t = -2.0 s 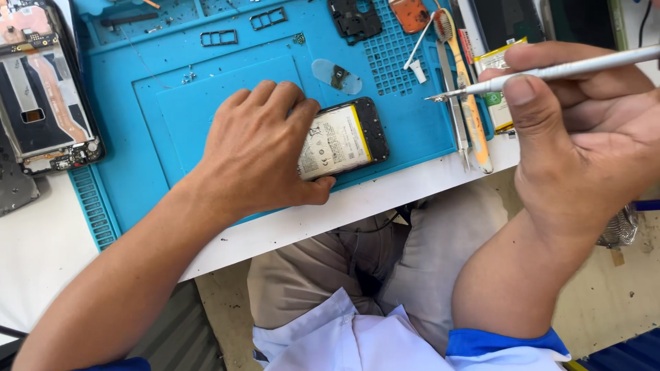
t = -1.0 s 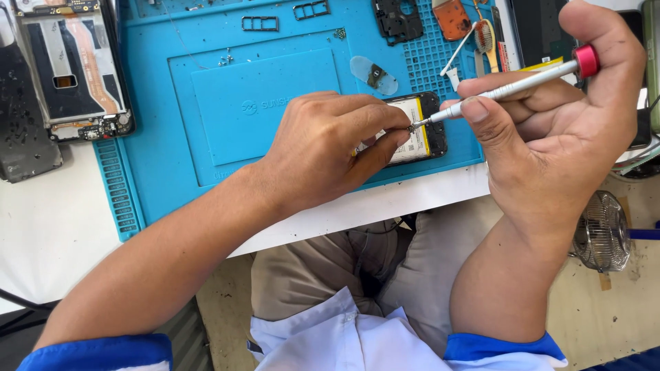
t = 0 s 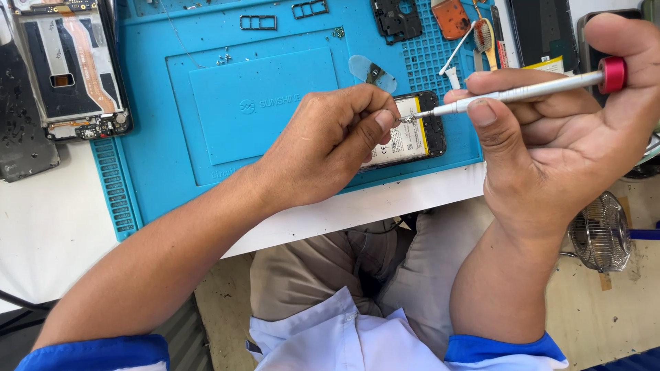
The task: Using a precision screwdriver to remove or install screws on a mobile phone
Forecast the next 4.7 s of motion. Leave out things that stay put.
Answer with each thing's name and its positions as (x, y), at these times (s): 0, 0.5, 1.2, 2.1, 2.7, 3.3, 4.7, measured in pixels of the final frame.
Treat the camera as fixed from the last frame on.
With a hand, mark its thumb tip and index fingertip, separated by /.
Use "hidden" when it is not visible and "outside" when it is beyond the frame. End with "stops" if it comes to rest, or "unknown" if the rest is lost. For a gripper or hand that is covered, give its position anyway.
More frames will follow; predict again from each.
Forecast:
silver precision screwdriver with red cap: (518, 95) (466, 113) (395, 133) (377, 143) (382, 141) (383, 135) (368, 124)
left hand: (391, 115)/(387, 136) (362, 103)/(374, 113) (321, 71)/(339, 77) (323, 81)/(336, 76) (323, 81)/(337, 74) (321, 79)/(335, 69) (307, 69)/(313, 63)
right hand: (476, 87)/(590, 36) (428, 109)/(515, 55) (368, 143)/(402, 85) (354, 153)/(375, 97) (364, 150)/(383, 105) (362, 140)/(398, 89) (346, 127)/(383, 75)

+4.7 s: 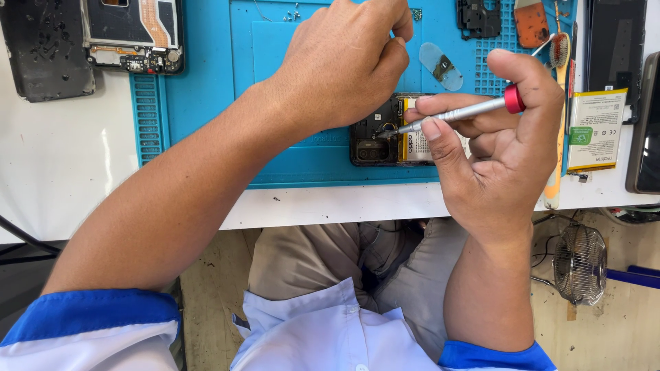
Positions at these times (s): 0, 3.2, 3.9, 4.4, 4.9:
silver precision screwdriver with red cap: (457, 114) (444, 115) (435, 103) (434, 105) (435, 109)
left hand: (387, 44)/(394, 39) (377, 11)/(389, 8) (378, 12)/(389, 6) (376, 11)/(382, 14) (367, 20)/(366, 27)
right hand: (429, 114)/(492, 64) (418, 111)/(475, 66) (406, 100)/(468, 55) (409, 104)/(464, 58) (413, 105)/(473, 59)

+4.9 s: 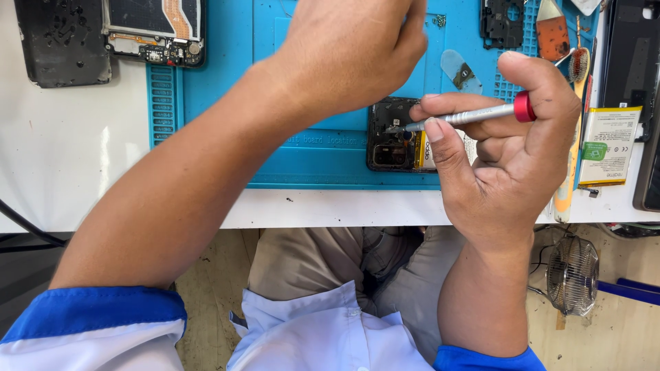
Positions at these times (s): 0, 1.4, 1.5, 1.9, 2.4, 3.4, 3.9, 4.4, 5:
silver precision screwdriver with red cap: (464, 117) (584, 112) (584, 110) (572, 108) (553, 109) (450, 115) (458, 100) (457, 106) (478, 103)
left hand: (394, 23)/(392, 30) (441, 86)/(414, 102) (443, 93)/(414, 109) (442, 96)/(409, 112) (413, 91)/(421, 109) (389, 20)/(407, 20) (380, 16)/(356, 11) (388, 26)/(395, 35) (377, 129)/(379, 124)
right hand: (440, 112)/(508, 69) (550, 97)/outside (557, 97)/outside (548, 93)/(659, 68) (517, 97)/(635, 73) (427, 121)/(486, 70) (411, 111)/(474, 52) (424, 104)/(485, 55) (447, 99)/(522, 52)

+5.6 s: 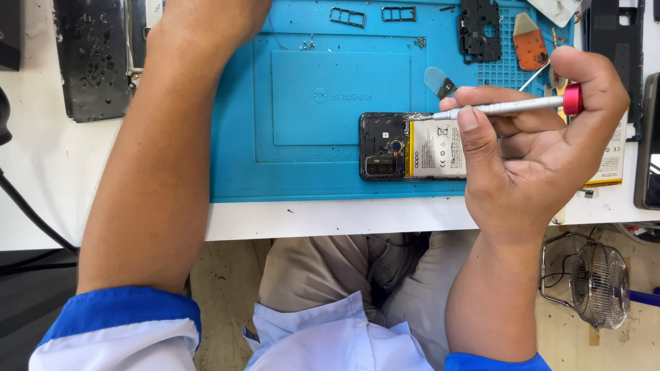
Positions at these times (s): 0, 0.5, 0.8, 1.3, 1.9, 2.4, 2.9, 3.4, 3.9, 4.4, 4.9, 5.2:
silver precision screwdriver with red cap: (499, 108) (516, 109) (532, 104) (532, 104) (541, 108) (546, 106) (535, 106) (521, 114) (482, 129) (470, 137) stops
left hand: (346, 82)/(354, 90) (368, 61)/(372, 59) (409, 75)/(409, 66) (432, 106)/(430, 117) (416, 93)/(419, 112) (418, 91)/(421, 115) (415, 94)/(419, 108) (411, 107)/(424, 116) (390, 82)/(419, 68) (390, 84)/(418, 58) stops
right hand: (472, 104)/(555, 65) (487, 102)/(580, 66) (505, 100)/(613, 59) (501, 97)/(604, 59) (518, 100)/(633, 70) (520, 98)/(635, 71) (507, 98)/(612, 72) (494, 108)/(588, 70) (456, 131)/(513, 82) (434, 145)/(484, 99) (454, 136)/(495, 97) (440, 139)/(486, 99)

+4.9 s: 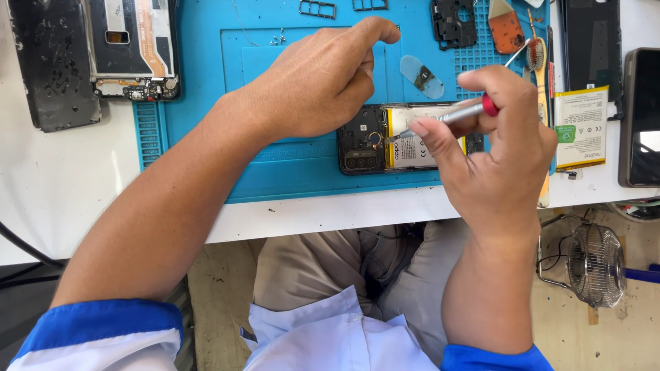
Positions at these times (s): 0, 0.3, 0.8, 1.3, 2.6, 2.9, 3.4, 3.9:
silver precision screwdriver with red cap: (451, 118) (446, 117) (448, 112) (452, 109) (524, 107) (519, 104) (522, 102) (527, 107)
left hand: (359, 72)/(391, 38) (359, 71)/(391, 38) (372, 132)/(383, 136) (368, 139)/(370, 144) (391, 110)/(402, 113) (398, 108)/(404, 111) stops
right hand: (429, 121)/(467, 78) (414, 124)/(458, 80) (419, 116)/(468, 62) (424, 109)/(478, 57) (491, 103)/(575, 65) (488, 102)/(575, 65) (493, 97)/(591, 67) (496, 102)/(590, 74)

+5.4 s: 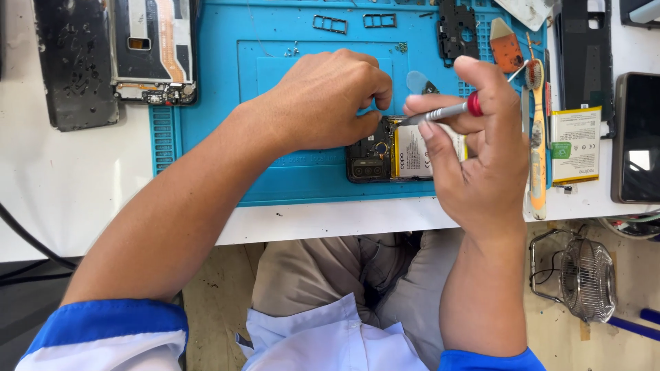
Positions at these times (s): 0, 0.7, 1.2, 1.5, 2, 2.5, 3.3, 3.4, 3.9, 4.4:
silver precision screwdriver with red cap: (441, 113) (451, 106) (460, 104) (482, 99) (510, 97) (512, 98) (430, 110) stops
left hand: (368, 114)/(378, 108) (366, 113)/(371, 119) (388, 119)/(388, 123) (392, 108)/(395, 116) (392, 98)/(400, 111) (398, 95)/(398, 114) (363, 37)/(379, 34) (363, 38)/(380, 32) (361, 37)/(381, 27) (361, 36)/(382, 24)
right hand: (420, 117)/(467, 69) (414, 111)/(471, 71) (437, 105)/(488, 64) (455, 95)/(519, 56) (498, 89)/(580, 58) (496, 90)/(581, 63) (410, 112)/(461, 71) (408, 111)/(458, 71) (407, 106)/(459, 66) (404, 109)/(453, 68)

